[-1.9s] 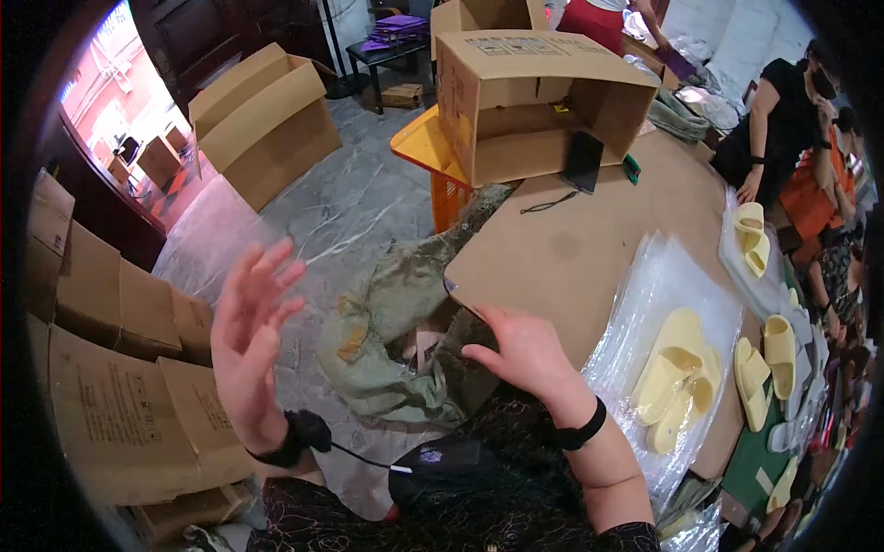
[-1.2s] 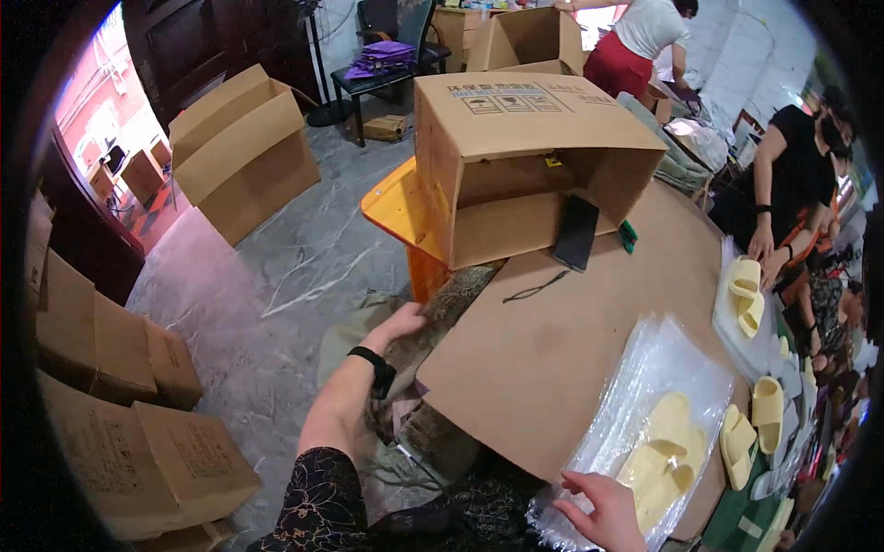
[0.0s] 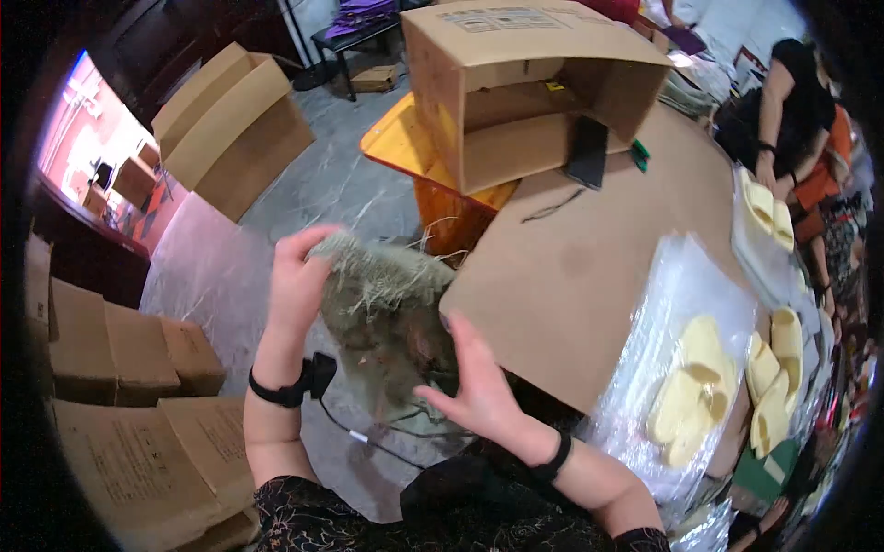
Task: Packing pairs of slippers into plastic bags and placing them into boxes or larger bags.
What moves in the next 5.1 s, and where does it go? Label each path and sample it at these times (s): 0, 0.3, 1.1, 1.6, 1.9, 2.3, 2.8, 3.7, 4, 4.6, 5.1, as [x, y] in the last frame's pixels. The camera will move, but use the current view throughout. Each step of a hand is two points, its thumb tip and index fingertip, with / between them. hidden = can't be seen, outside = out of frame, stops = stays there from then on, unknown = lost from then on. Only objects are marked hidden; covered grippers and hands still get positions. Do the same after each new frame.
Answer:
green woven sack: [387, 324] [380, 372] [431, 388] [403, 358] [427, 336] [435, 343] [432, 330] [442, 337] [423, 362] [473, 400] [473, 400]
left hand: [338, 249]/[348, 242] [329, 424]/[335, 415] [270, 173]/[287, 147] [374, 230]/[381, 232] [440, 194]/[449, 204] [445, 205]/[468, 204] [462, 206]/[487, 201] [450, 217]/[450, 201] [434, 296]/[425, 280] [532, 471]/[537, 450] [637, 413]/[641, 351]
right hand: [429, 383]/[459, 322] [420, 411]/[439, 373] [536, 403]/[550, 370] [503, 351]/[509, 336] [527, 310]/[532, 296] [527, 275]/[532, 262] [500, 224]/[502, 211] [549, 293]/[554, 282] [528, 362]/[534, 351] [582, 511]/[589, 484] [682, 429]/[696, 422]

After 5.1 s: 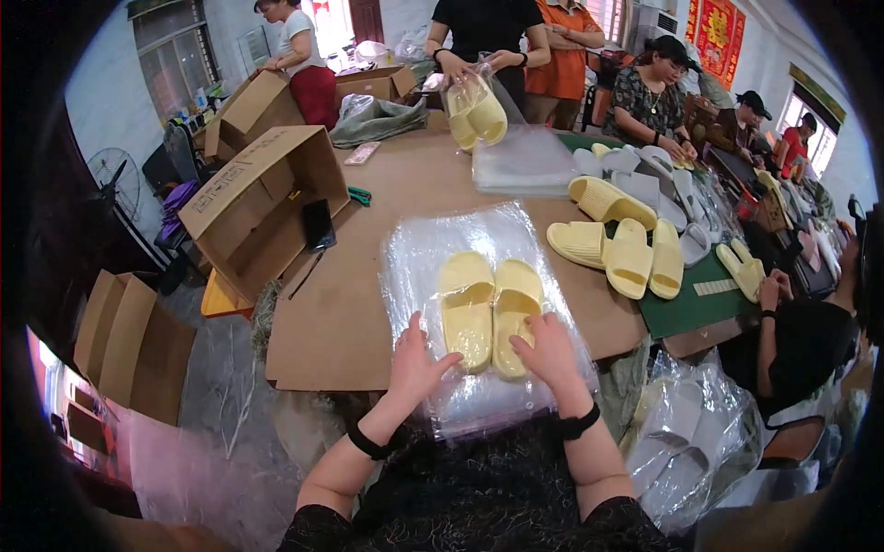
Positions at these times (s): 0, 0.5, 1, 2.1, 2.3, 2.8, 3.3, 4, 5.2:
bagged pair of yellow slippers: [490, 315] [455, 316] [308, 316] stops
pair of yellow slippers: [645, 258] [645, 258] [645, 258] [638, 275] [627, 257] [487, 315] [469, 312] [532, 308] [515, 412]
left hand: [456, 358]/[415, 316] [390, 328]/[373, 304] [260, 339]/[246, 326] [469, 401]/[469, 360] [469, 398]/[468, 358] [471, 398]/[472, 357] [470, 397]/[469, 358] [471, 380]/[468, 359] [463, 337]/[461, 335]
right hand: [516, 339]/[530, 325] [537, 318]/[534, 308] [512, 339]/[522, 315] [638, 258]/[647, 257] [644, 249]/[634, 252] [506, 301]/[511, 296] [472, 306]/[486, 293] [538, 293]/[554, 299] [543, 415]/[540, 394]

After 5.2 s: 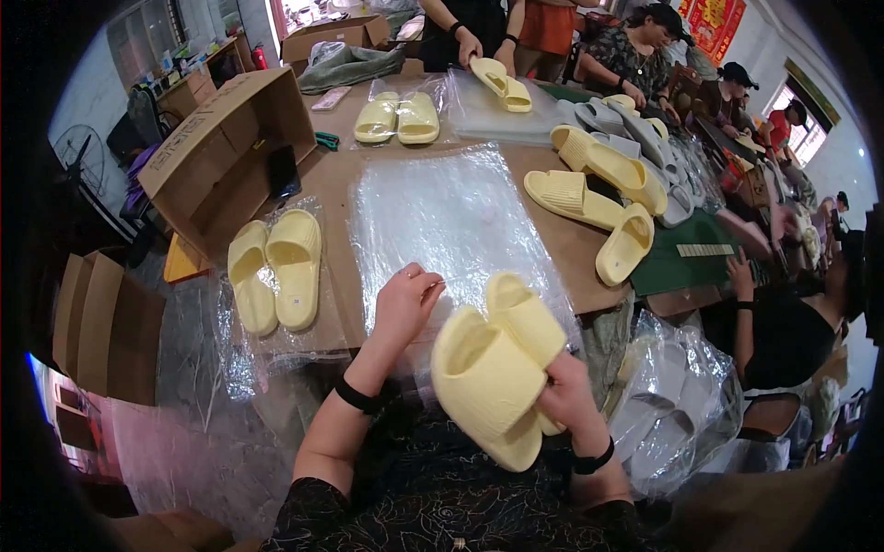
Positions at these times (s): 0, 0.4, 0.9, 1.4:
pair of yellow slippers: [500, 370] [495, 361] [459, 336] [456, 247]
left hand: [441, 288]/[439, 285] [474, 315]/[477, 304] [442, 320]/[447, 308] [458, 352]/[465, 347]
right hand: [530, 372]/[527, 350] [501, 352]/[514, 347] [464, 332]/[477, 329] [454, 249]/[469, 246]

